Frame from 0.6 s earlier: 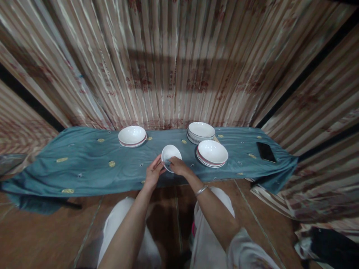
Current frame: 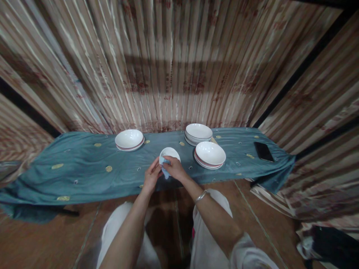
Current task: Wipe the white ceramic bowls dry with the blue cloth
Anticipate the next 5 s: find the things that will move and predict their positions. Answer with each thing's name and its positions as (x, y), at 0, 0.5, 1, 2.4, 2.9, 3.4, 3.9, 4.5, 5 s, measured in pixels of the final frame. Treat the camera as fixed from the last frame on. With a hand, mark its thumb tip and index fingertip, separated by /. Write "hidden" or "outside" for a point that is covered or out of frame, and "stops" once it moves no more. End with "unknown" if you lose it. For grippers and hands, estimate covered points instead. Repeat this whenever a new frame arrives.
light blue cloth: (164, 167) (163, 156) (170, 155) (172, 165) (173, 159) (168, 167) (168, 158) (168, 165) (164, 160)
right hand: (164, 164)/(159, 161) (165, 155)/(159, 150) (175, 150)/(173, 151) (174, 174)/(165, 172) (175, 166)/(172, 158) (168, 168)/(161, 161) (167, 164)/(164, 155) (170, 169)/(166, 173) (166, 162)/(162, 154)

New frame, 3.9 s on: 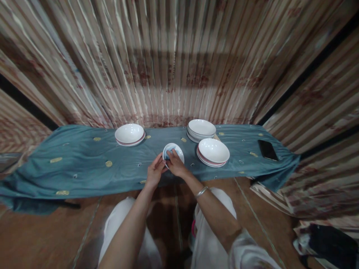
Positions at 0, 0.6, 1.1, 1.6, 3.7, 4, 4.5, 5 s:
light blue cloth: (169, 154) (169, 161) (166, 156) (169, 150) (173, 154) (170, 151) (167, 159) (171, 169)
right hand: (168, 161)/(166, 151) (172, 166)/(167, 169) (168, 158)/(163, 151) (171, 148)/(168, 143) (177, 154)/(177, 153) (171, 150)/(169, 147) (167, 159)/(162, 155) (170, 166)/(164, 165)

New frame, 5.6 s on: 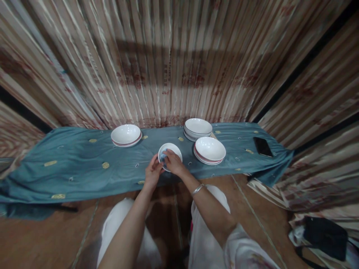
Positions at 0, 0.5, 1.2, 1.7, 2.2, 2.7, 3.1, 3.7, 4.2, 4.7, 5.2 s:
white bowl with red flower pattern: (170, 156) (168, 156) (163, 156) (163, 156) (159, 156) (158, 152) (151, 155) (152, 157) (152, 157) (153, 156) (155, 153)
light blue cloth: (163, 157) (168, 165) (172, 156) (170, 155) (173, 149) (162, 146) (152, 146) (155, 150) (153, 146) (159, 144) (165, 149)
left hand: (165, 162)/(159, 154) (161, 161)/(155, 155) (154, 163)/(149, 158) (165, 172)/(168, 166) (167, 164)/(171, 164) (154, 150)/(153, 151) (150, 155)/(146, 156) (147, 157)/(147, 158) (148, 155)/(149, 156) (147, 154)/(148, 156) (147, 150)/(151, 150)
right hand: (165, 158)/(161, 154) (168, 162)/(166, 164) (173, 153)/(170, 152) (171, 151)/(168, 150) (175, 144)/(171, 144) (165, 145)/(161, 139) (154, 152)/(151, 145) (159, 145)/(154, 140) (154, 150)/(153, 141) (161, 144)/(158, 141) (167, 142)/(161, 141)

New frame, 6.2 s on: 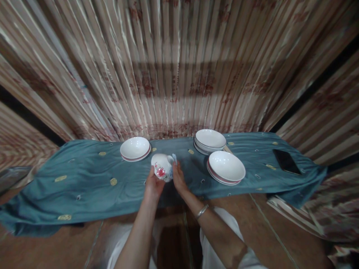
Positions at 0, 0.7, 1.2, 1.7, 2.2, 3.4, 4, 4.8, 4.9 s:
white bowl with red flower pattern: (162, 167) (161, 166) (164, 165) (169, 167) (172, 170) (172, 169) (168, 168) (160, 170) (160, 170)
light blue cloth: (173, 163) (165, 165) (160, 167) (165, 161) (172, 157) (179, 158) (177, 161) (172, 165) (171, 166)
left hand: (154, 165)/(160, 159) (153, 166)/(159, 159) (156, 166)/(160, 160) (164, 167)/(168, 166) (168, 169)/(171, 170) (165, 168)/(168, 169) (158, 167)/(163, 164) (152, 167)/(158, 162) (151, 168)/(158, 162)
right hand: (174, 163)/(174, 158) (164, 175)/(167, 161) (161, 178)/(157, 166) (168, 168)/(165, 157) (175, 159)/(171, 152) (181, 154)/(179, 160) (179, 156)/(174, 158) unknown

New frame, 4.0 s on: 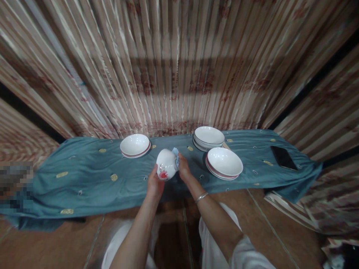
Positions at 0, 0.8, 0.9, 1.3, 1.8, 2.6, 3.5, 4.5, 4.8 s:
white bowl with red flower pattern: (167, 164) (160, 165) (159, 166) (159, 166) (159, 165) (167, 162) (172, 165) (171, 165) (167, 165)
light blue cloth: (176, 157) (171, 161) (171, 162) (168, 164) (168, 164) (162, 163) (176, 152) (179, 155) (177, 159)
left hand: (158, 163)/(163, 160) (152, 163)/(158, 158) (151, 164)/(157, 158) (150, 166)/(157, 158) (150, 166)/(159, 159) (154, 162)/(164, 158) (164, 163)/(170, 166) (161, 162)/(168, 166) (156, 163)/(163, 161)

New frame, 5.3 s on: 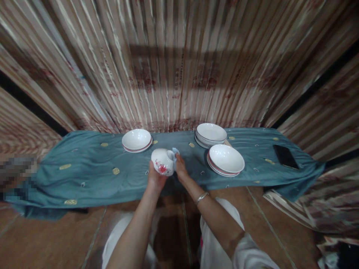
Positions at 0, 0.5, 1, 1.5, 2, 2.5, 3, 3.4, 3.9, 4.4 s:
light blue cloth: (173, 157) (172, 159) (170, 164) (162, 164) (171, 155) (176, 152) (168, 156) (173, 157) (175, 159) (178, 162)
right hand: (177, 153)/(172, 153) (173, 157)/(174, 153) (167, 167)/(174, 157) (164, 174)/(160, 161) (172, 165)/(167, 153) (176, 159)/(174, 149) (170, 161)/(167, 151) (172, 156)/(173, 148) (172, 162)/(178, 153) (179, 165)/(177, 158)

